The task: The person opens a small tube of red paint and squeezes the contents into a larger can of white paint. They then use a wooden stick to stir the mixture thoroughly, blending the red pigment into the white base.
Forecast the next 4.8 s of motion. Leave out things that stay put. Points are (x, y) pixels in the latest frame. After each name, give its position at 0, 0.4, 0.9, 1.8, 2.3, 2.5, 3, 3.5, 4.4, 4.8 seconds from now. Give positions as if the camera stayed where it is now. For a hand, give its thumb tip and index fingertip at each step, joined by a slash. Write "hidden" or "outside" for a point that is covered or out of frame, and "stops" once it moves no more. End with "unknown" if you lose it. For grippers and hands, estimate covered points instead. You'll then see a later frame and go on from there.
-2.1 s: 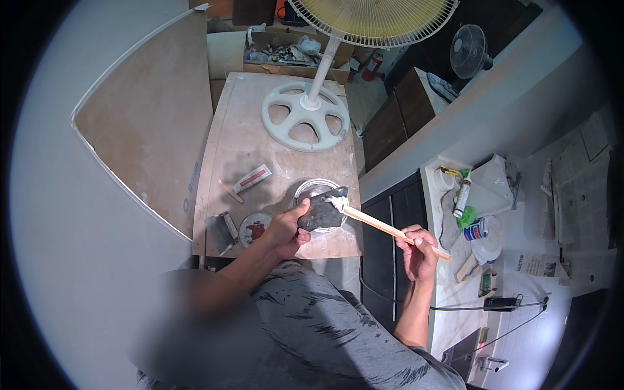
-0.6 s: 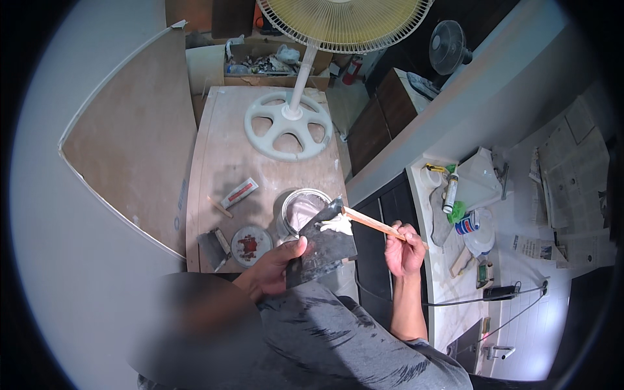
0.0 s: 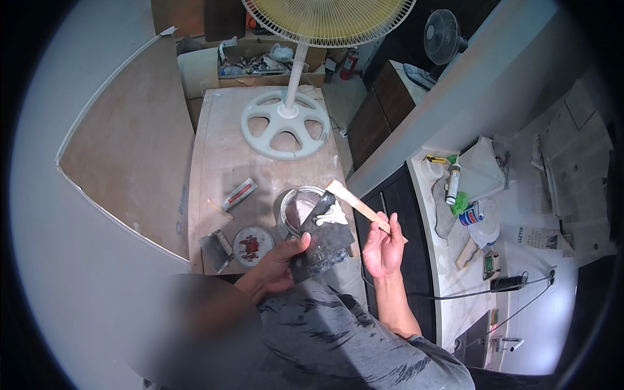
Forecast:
wooden stirring stick: (367, 212) (367, 219) (354, 218) (333, 217) stops
dark metal scraper blade: (323, 234) (316, 230) (237, 237) (212, 245) (221, 236) (213, 247) (219, 264) (216, 266) (230, 249) (224, 253)
grey metal scraper blade: hidden hidden (242, 269) (216, 279) (258, 253) (285, 263) (274, 253) (269, 249) (248, 238) (251, 232)
left hand: (304, 235)/(327, 239) (292, 229)/(315, 237) (219, 242)/(237, 237) (197, 254)/(210, 263) (208, 246)/(218, 250) (205, 252)/(211, 248) (218, 277)/(219, 262) (217, 279)/(218, 267) (215, 260)/(230, 243) (211, 263)/(232, 244)
right hand: (399, 217)/(383, 214) (395, 222)/(382, 221) (349, 213)/(350, 218) (327, 269)/(331, 256) (267, 262)/(264, 254) (286, 259)/(289, 253) (281, 261)/(268, 250) (273, 259)/(265, 251) (269, 250)/(252, 238) (272, 250)/(247, 244)

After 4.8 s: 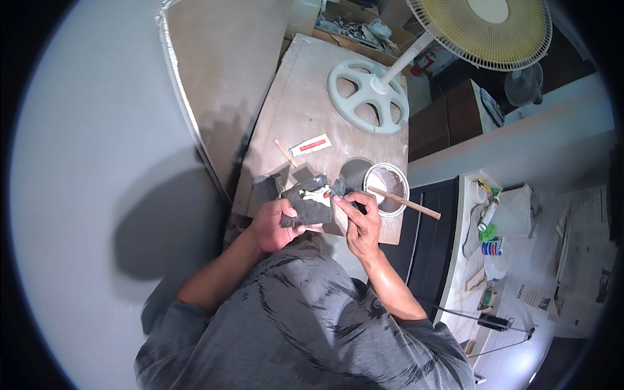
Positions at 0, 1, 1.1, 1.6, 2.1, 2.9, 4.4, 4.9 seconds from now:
dark metal scraper blade: (307, 203) (342, 252) (349, 255) (392, 248) (393, 247) (406, 260) (316, 233) (377, 256)
grey metal scraper blade: (339, 190) hidden hidden (351, 266) (344, 258) (357, 288) (380, 263) (357, 292)
left hand: (291, 209)/(316, 195) (354, 270)/(313, 242) (362, 273)/(315, 248) (362, 264)/(343, 262) (354, 268)/(347, 269) (348, 297)/(354, 270) (367, 281)/(361, 256) (342, 286)/(348, 268)
right hand: (351, 214)/(335, 201) (359, 238)/(349, 240) (360, 229)/(353, 225) (409, 245)/(370, 215) (405, 246)/(374, 215) (407, 262)/(413, 288) (364, 248)/(355, 227) (382, 244)/(357, 255)

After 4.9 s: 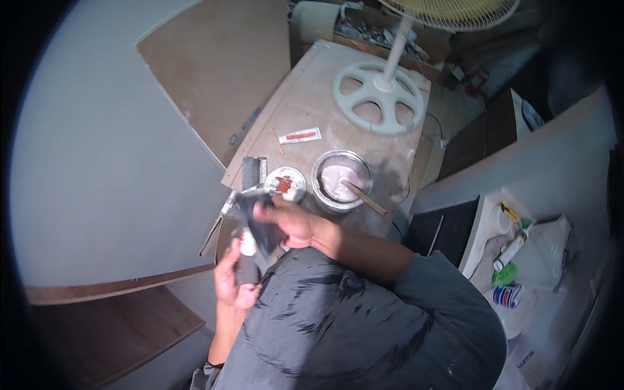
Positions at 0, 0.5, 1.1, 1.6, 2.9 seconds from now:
dark metal scraper blade: (261, 220) (270, 251) (215, 196) (157, 224) (94, 306)
grey metal scraper blade: (248, 257) (215, 247) (182, 240) (156, 252) (107, 321)
left hand: (231, 241)/(244, 228) (199, 241)/(210, 232) (166, 242)/(172, 225) (145, 254)/(153, 241) (103, 334)/(97, 316)
right hand: (256, 204)/(245, 213) (269, 255)/(253, 249) (241, 203)/(210, 210) (177, 227)/(166, 237) (105, 308)/(92, 314)

